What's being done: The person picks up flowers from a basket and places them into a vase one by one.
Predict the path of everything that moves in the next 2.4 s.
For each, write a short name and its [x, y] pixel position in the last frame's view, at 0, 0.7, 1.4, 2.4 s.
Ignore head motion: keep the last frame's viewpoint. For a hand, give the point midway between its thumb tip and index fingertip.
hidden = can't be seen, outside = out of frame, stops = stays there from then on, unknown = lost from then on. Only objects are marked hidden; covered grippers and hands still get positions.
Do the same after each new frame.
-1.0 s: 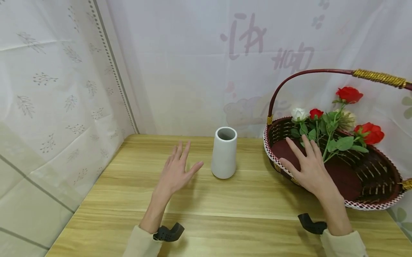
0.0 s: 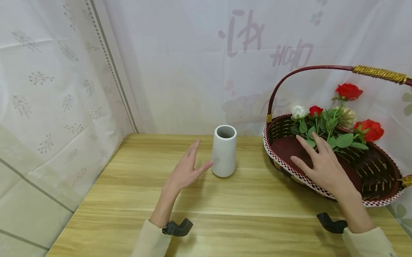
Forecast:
left hand: [201, 150] [206, 150] [211, 150] [219, 147]
right hand: [292, 148] [310, 141] [329, 135] [348, 139]

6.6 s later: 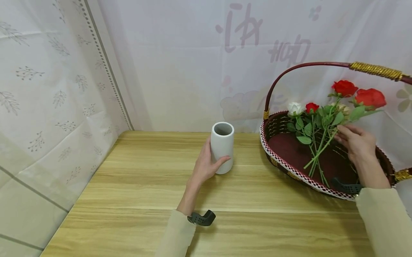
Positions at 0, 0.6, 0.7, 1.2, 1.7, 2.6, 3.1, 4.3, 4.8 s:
red rose with leafy stem: hidden [344, 110] [341, 109] [327, 110] [319, 111] [306, 110] [295, 106] [268, 88] [258, 73]

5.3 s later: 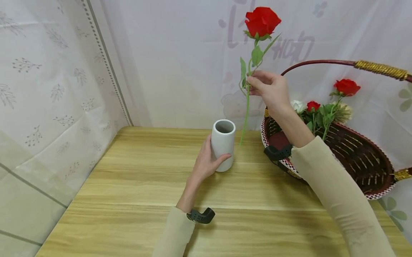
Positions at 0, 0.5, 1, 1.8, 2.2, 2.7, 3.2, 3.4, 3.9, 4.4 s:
red rose with leafy stem: [253, 57] [242, 50] [232, 47] [218, 68] [216, 74] [213, 79] [208, 83] [207, 85] [203, 91] [197, 96]
right hand: [244, 76] [234, 69] [225, 62] [214, 79] [213, 86] [211, 92] [207, 97] [207, 99] [204, 104] [203, 110]

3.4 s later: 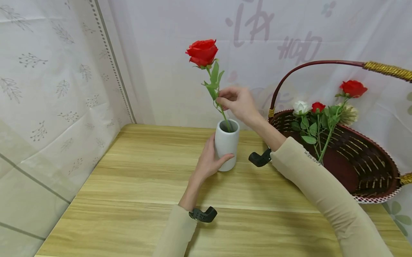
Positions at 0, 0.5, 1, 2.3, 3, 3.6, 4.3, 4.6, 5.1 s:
red rose with leafy stem: [212, 84] [208, 90] [202, 95] [205, 100] [206, 105] stops
right hand: [212, 98] [209, 103] [208, 109] [211, 116] [212, 119] [211, 119] [213, 117] [216, 115] [219, 115]

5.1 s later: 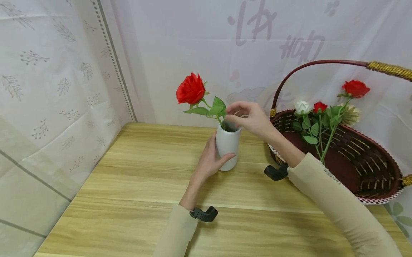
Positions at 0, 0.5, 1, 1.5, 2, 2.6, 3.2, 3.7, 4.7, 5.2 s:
right hand: [221, 115] [226, 116] [234, 117] [243, 119] [254, 121] [270, 118] [285, 113] [299, 111] [327, 109] [334, 114]

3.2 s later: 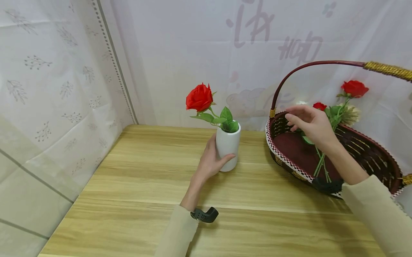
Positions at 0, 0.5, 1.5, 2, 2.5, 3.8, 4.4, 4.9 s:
right hand: [283, 114] [298, 111] [325, 109] [333, 114] [335, 119] [329, 134] stops

